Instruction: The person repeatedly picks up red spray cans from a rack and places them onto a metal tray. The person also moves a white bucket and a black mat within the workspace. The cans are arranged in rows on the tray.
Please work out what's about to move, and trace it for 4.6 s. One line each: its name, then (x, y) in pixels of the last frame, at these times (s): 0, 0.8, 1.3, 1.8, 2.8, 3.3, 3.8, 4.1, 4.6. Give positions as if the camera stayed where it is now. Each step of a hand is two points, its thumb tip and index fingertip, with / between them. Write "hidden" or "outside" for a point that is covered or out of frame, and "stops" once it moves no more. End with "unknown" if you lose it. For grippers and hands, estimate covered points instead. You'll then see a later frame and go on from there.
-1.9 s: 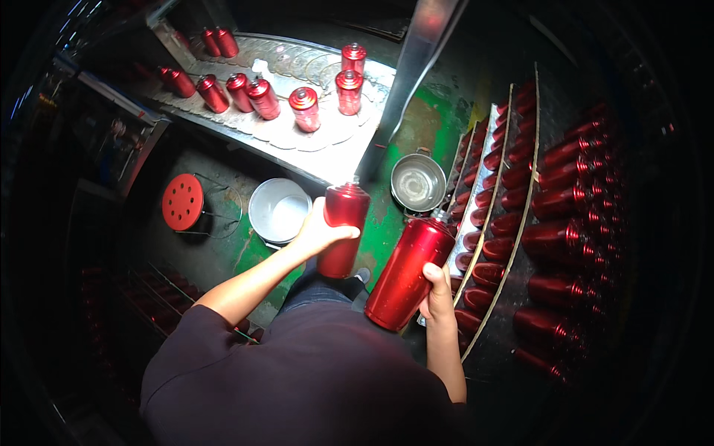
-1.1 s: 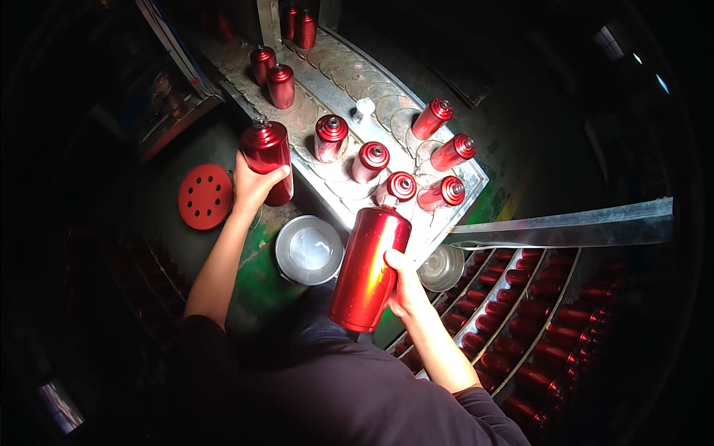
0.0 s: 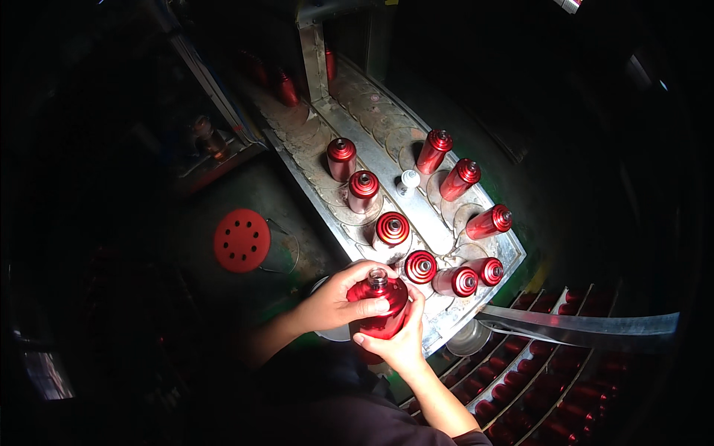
red metallic bottle: (377, 310) (331, 152) (358, 176) (437, 288) hidden hidden hidden hidden hidden
left hand: (385, 308)/(394, 276) (335, 135)/(329, 126) (365, 162)/(344, 146) (494, 372)/(506, 356) outside outside outside outside outside
right hand: (355, 335)/(404, 282) (390, 372)/(399, 357) (408, 382)/(416, 368) (456, 440)/(472, 426) outside outside outside outside outside

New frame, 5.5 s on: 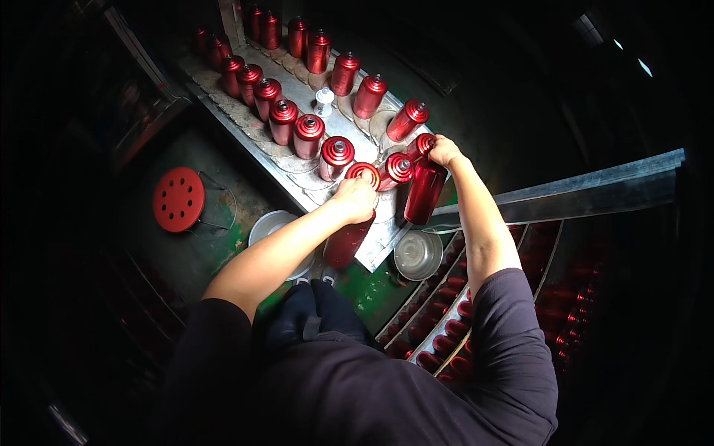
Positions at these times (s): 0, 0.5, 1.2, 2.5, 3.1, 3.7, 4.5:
red metallic bottle: (349, 232) (380, 217) (304, 248) (146, 166) (171, 64) (208, 50) (221, 68)
red metallic bottle: (425, 190) (446, 151) (335, 120) (240, 218) (192, 107) (223, 60) (239, 73)
red metallic bottle: (418, 154) (413, 125) hidden hidden hidden hidden hidden
red metallic bottle: hidden hidden hidden hidden (154, 30) (154, 30) (197, 50)
left hand: (366, 202)/(361, 199) (401, 204)/(396, 200) (302, 238)/(295, 233) (134, 154)/(129, 155) (169, 56)/(165, 55) (199, 43)/(202, 38) (200, 67)/(211, 50)
right hand: (429, 150)/(431, 143) (454, 112)/(452, 99) (356, 72)/(364, 71) (229, 214)/(229, 210) (181, 98)/(180, 86) (207, 49)/(210, 45) (210, 133)/(218, 125)

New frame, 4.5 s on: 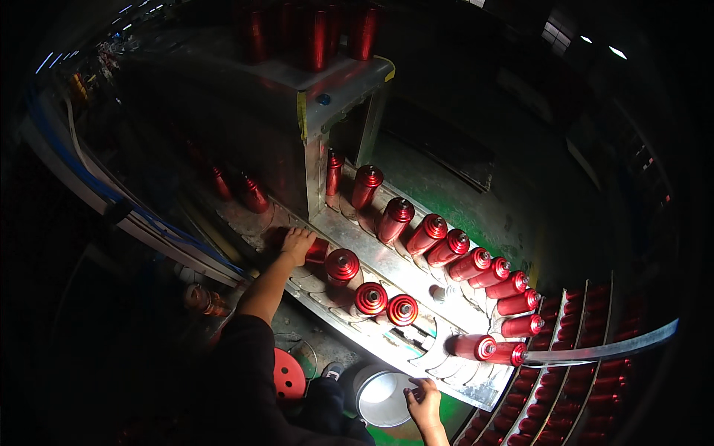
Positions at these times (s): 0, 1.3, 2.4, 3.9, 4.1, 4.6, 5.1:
red metallic bottle: (299, 244) outside outside (184, 351) (193, 361) stops
left hand: (300, 259)/(310, 237) outside outside/(231, 428) (183, 346)/(151, 340) (194, 372)/(169, 368) outside outside
right hand: (406, 392)/(410, 382) outside outside/(237, 425) outside outside outside outside

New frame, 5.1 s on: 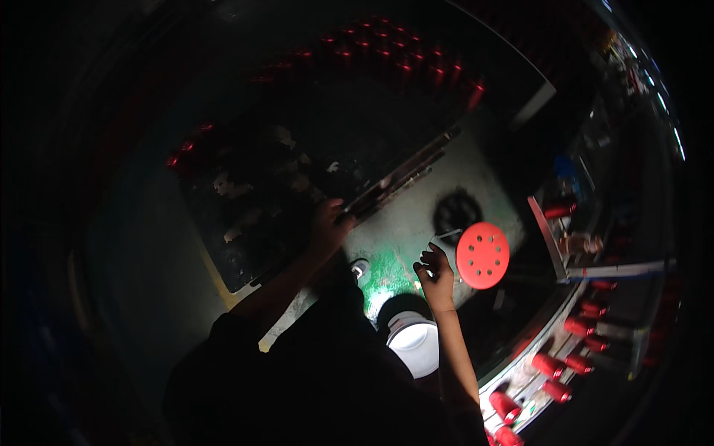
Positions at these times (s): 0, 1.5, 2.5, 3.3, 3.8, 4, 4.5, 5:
red metallic bottle: hidden (325, 152) (439, 394) (455, 435) outside stops
red metallic bottle: hidden (424, 183) outside outside outside outside outside (522, 423)
left hand: (351, 219)/(345, 206) (320, 163)/(321, 141) (451, 399)/(447, 391) (443, 439)/(466, 427) outside outside outside (523, 425)/(529, 422)
right hand: (416, 268)/(431, 246) (413, 196)/(426, 186) (433, 444)/(431, 430) outside outside/(500, 445) outside/(501, 445) outside outside

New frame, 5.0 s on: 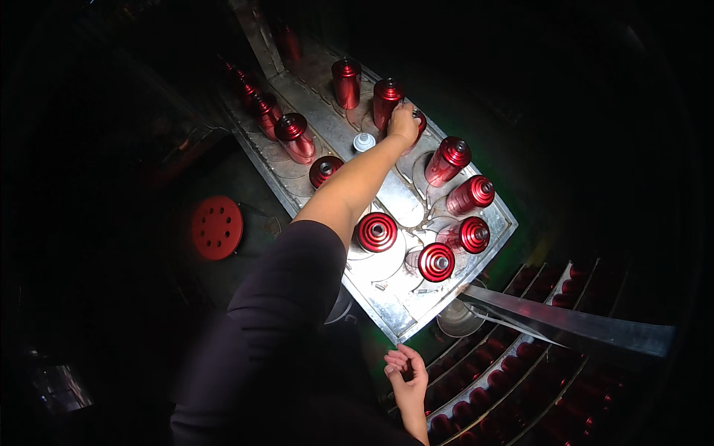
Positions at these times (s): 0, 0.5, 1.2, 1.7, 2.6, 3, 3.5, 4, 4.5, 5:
red metallic bottle: (408, 127) (339, 112) hidden hidden hidden hidden hidden hidden hidden hidden
red metallic bottle: hidden hidden hidden hidden (215, 84) (230, 96) (140, 181) (73, 234) (62, 262) (60, 293)
left hand: (418, 121)/(413, 109) (275, 211)/(272, 191) (159, 383)/(160, 379) (145, 367)/(146, 363) (116, 296)/(121, 299) (119, 287)/(124, 292) (109, 244)/(113, 239) (62, 227)/(78, 214) (58, 262)/(60, 246) (57, 297)/(58, 287)
right hand: (385, 368)/(399, 346) (328, 368)/(332, 347) (136, 406)/(129, 394) (140, 326)/(137, 315) (213, 100)/(225, 79) (225, 112)/(242, 83) (136, 179)/(146, 179) (77, 219)/(79, 233) (91, 240)/(103, 228) (113, 156)/(118, 148)

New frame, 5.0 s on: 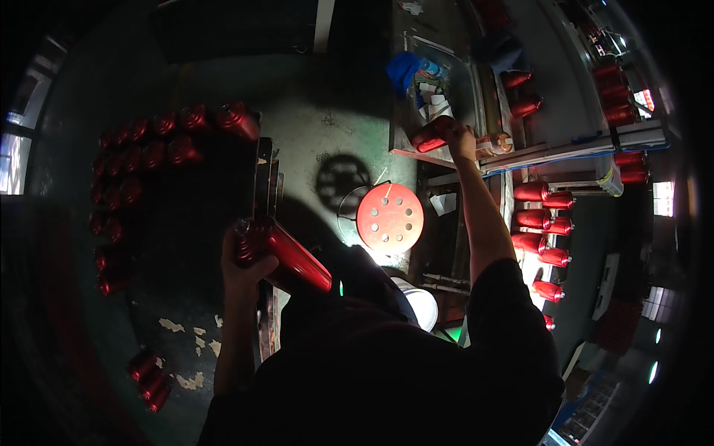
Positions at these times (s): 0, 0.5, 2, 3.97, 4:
red metallic bottle: (434, 134) (439, 131) outside outside outside
red metallic bottle: (282, 256) (298, 141) outside outside outside
left hand: (274, 263)/(248, 221) (303, 141)/(278, 109) outside outside outside
right hand: (446, 127)/(452, 124) (448, 126)/(450, 122) outside outside outside

